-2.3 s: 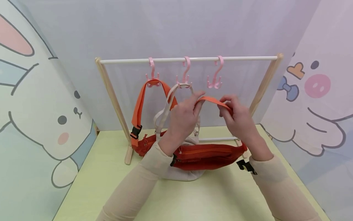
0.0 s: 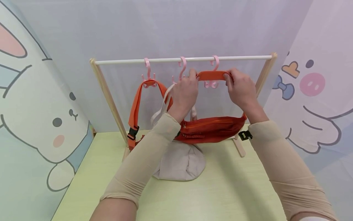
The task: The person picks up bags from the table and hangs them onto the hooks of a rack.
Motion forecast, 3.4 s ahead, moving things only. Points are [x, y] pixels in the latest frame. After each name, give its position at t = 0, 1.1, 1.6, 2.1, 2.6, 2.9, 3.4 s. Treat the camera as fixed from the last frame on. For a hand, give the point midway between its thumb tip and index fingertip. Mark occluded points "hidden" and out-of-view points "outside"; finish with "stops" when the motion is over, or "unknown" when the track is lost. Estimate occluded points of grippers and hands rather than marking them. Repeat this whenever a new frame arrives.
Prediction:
pink plastic hook: [215, 69] [215, 69] [215, 69] [215, 69] [218, 72] [220, 71] [223, 72]
left hand: [198, 76] [198, 84] [198, 88] [197, 94] [194, 100] [195, 103] [196, 106]
right hand: [227, 74] [225, 82] [226, 84] [226, 87] [226, 89] stops

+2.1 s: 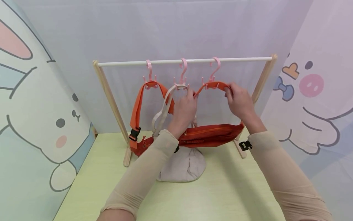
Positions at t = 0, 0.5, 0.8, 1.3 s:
pink plastic hook: [214, 73] [218, 73] [221, 73] [224, 73]
left hand: [198, 95] [195, 101] [196, 104] [197, 107]

